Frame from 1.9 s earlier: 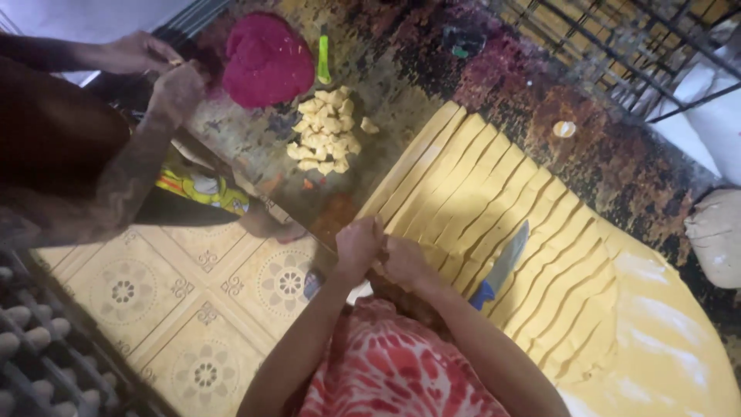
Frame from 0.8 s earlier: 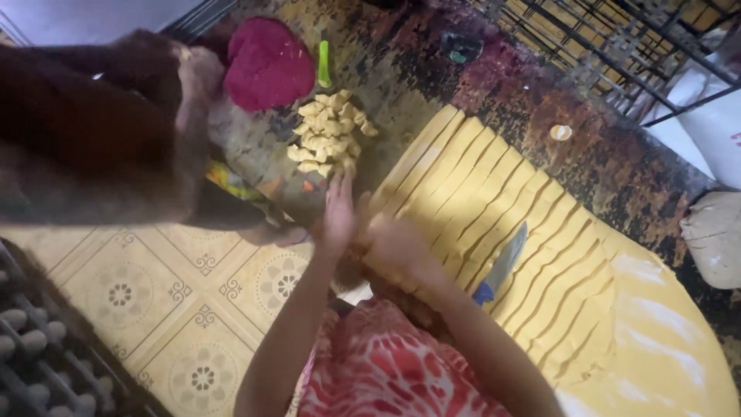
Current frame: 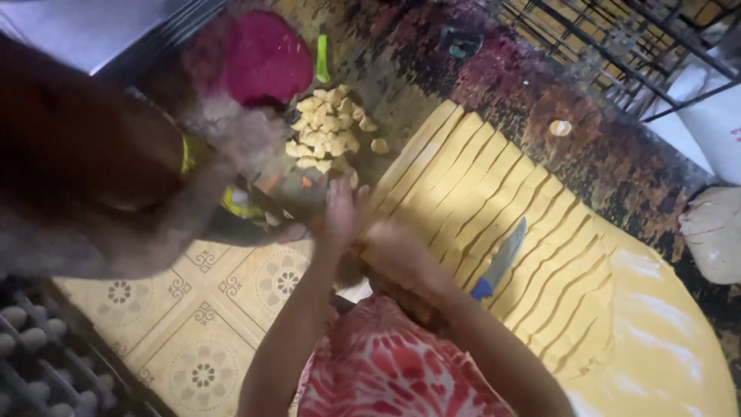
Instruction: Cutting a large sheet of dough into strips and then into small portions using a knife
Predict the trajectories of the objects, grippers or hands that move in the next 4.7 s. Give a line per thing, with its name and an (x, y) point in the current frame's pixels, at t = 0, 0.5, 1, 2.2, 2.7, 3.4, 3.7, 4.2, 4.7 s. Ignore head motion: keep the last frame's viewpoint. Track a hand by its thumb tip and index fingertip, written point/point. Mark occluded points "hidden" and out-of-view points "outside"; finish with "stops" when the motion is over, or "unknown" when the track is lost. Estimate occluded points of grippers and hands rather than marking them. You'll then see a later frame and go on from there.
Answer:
left hand: (368, 191)/(355, 187) (382, 232)/(379, 238) (378, 227)/(365, 193) (384, 225)/(381, 237) (364, 195)/(350, 195) (381, 225)/(372, 244) (378, 193)/(358, 208) (377, 223)/(377, 215) (448, 105)/(445, 81)
right hand: (363, 250)/(372, 247) (379, 262)/(385, 247) (370, 242)/(383, 211) (383, 259)/(381, 228) (360, 281)/(357, 272) (381, 254)/(382, 241) (356, 274)/(360, 262) (415, 251)/(411, 259) (410, 230)/(410, 230)

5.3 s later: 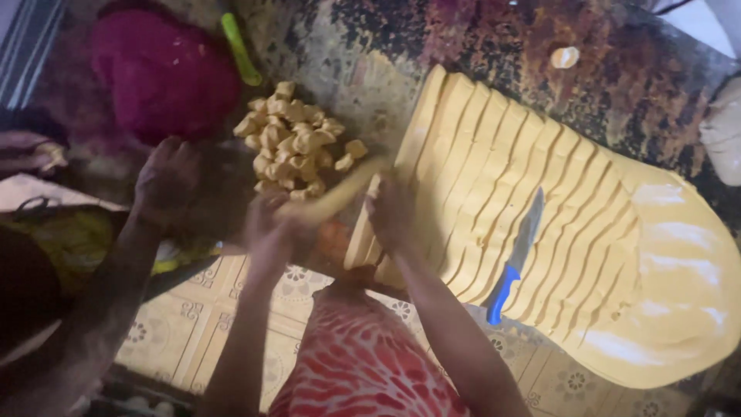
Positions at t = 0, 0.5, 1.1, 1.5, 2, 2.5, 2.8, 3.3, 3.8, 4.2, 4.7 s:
long yellow dough strip: (333, 202) (294, 248) (435, 271) (460, 242) (459, 234) (463, 230) (467, 240) (463, 229) (457, 223) (463, 233) (463, 229)
left hand: (307, 218)/(291, 199) (278, 282)/(256, 274) (374, 319)/(371, 323) (363, 322)/(360, 338) (364, 313)/(330, 277) (357, 295)/(355, 305) (352, 288)/(323, 272) (361, 292)/(362, 308) (373, 294)/(366, 282) (346, 271)/(341, 286) (370, 287)/(369, 297)
right hand: (371, 202)/(377, 193) (346, 285)/(349, 275) (467, 309)/(462, 273) (370, 339)/(377, 322) (384, 322)/(356, 287) (372, 355)/(365, 332) (365, 335)/(363, 308) (373, 335)/(374, 317) (370, 317)/(362, 290) (384, 364)/(382, 347) (388, 323)/(381, 304)

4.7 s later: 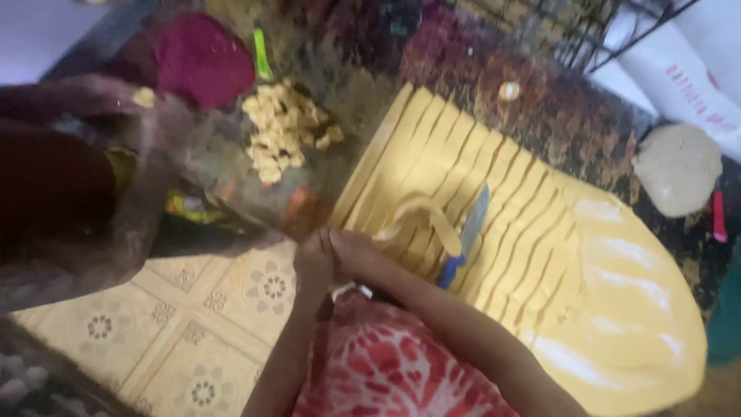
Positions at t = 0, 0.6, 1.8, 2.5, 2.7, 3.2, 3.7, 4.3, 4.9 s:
long yellow dough strip: (415, 205) (418, 212) (412, 240) (407, 239) (415, 237) (416, 233) (420, 247) (413, 240) (407, 244)
left hand: (322, 235)/(322, 250) (334, 242)/(329, 243) (305, 210)/(285, 201) (308, 205)/(296, 213) (331, 248)/(330, 235) (341, 237)/(338, 249) (329, 216)/(303, 195) (330, 204)/(323, 221) (347, 224)/(341, 238)
right hand: (330, 261)/(328, 247) (339, 257)/(324, 238) (330, 257)/(317, 233) (332, 269)/(316, 269) (331, 264)/(325, 235) (342, 261)/(343, 241) (325, 238)/(337, 229) (341, 259)/(342, 251) (348, 251)/(347, 245)

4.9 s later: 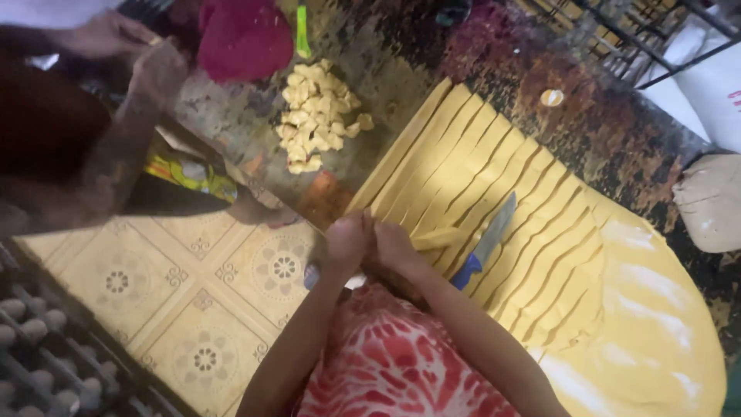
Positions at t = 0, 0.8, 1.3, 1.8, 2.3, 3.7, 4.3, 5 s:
long yellow dough strip: (428, 241) (424, 244) (419, 244) (414, 244) hidden hidden hidden hidden
left hand: (371, 212)/(362, 225) (368, 211)/(361, 224) (359, 198)/(344, 174) (367, 209)/(357, 225) (362, 225)/(359, 206) (351, 165)/(336, 171) (366, 209)/(360, 230) (371, 224)/(368, 238)
right hand: (369, 239)/(369, 234) (369, 242)/(368, 230) (366, 206)/(375, 192) (355, 239)/(366, 238) (356, 224)/(364, 200) (367, 237)/(373, 228) (368, 246)/(371, 231) (370, 253)/(373, 228)

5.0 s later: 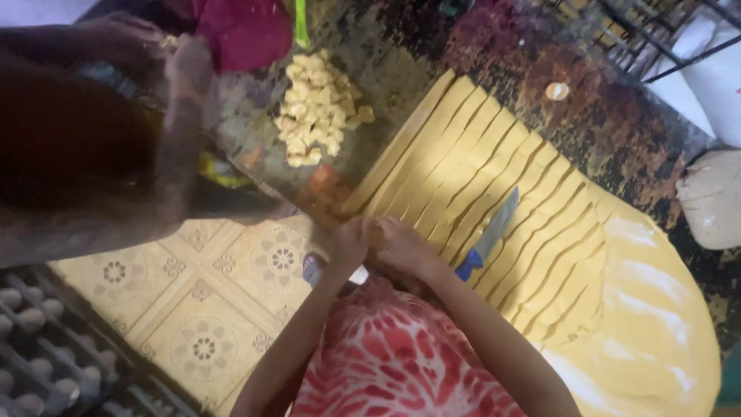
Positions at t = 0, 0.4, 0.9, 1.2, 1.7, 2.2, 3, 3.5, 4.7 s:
long yellow dough strip: (402, 139) (402, 139) (402, 139) (402, 139) (402, 139) (402, 139) (329, 149) (306, 168) (441, 195)
pile of small dough pieces: (316, 107) (316, 107) (316, 107) (316, 107) (296, 89) (292, 99) stops
left hand: (370, 221)/(367, 235) (367, 189)/(355, 198) (334, 229)/(330, 219) (298, 169)/(282, 169) (254, 89)/(246, 94) (382, 124)/(380, 118) (287, 137)/(280, 111) (271, 182)/(264, 185) (334, 192)/(328, 209)
right hand: (369, 251)/(372, 225) (340, 270)/(343, 256) (383, 247)/(382, 246) (365, 154)/(373, 137) (285, 97)/(284, 61) (376, 203)/(384, 188) (369, 148)/(382, 130) (333, 179)/(336, 167) (348, 253)/(347, 254)

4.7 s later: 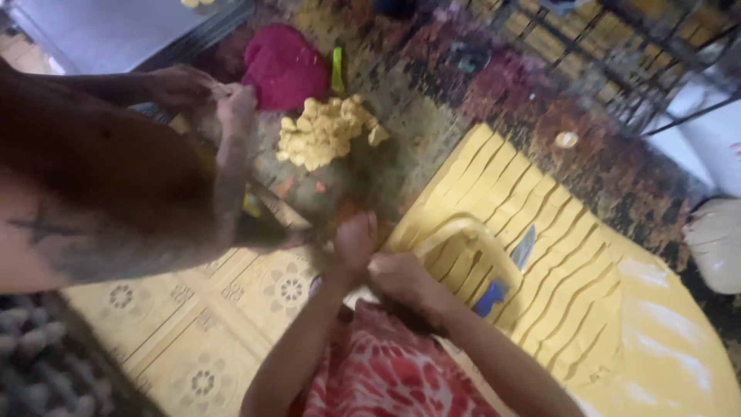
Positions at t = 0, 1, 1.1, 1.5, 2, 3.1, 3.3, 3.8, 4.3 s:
long yellow dough strip: (469, 225) (475, 229) (474, 225) (473, 223) (476, 234) (480, 238) (479, 235) (481, 249) (480, 249)
left hand: (371, 216)/(363, 231) (379, 215)/(364, 189) (382, 232)/(378, 210) (382, 221)/(374, 239) (390, 236)/(384, 243) (383, 194)/(371, 188) (399, 233)/(394, 222) (382, 187)/(366, 171) (391, 218)/(382, 230)
right hand: (382, 274)/(381, 275) (375, 251)/(377, 254) (379, 258)/(373, 242) (382, 261)/(384, 253) (391, 263)/(392, 237) (395, 255)/(394, 258) (387, 250)/(387, 225) (377, 243)/(380, 242) (387, 254)/(385, 236)

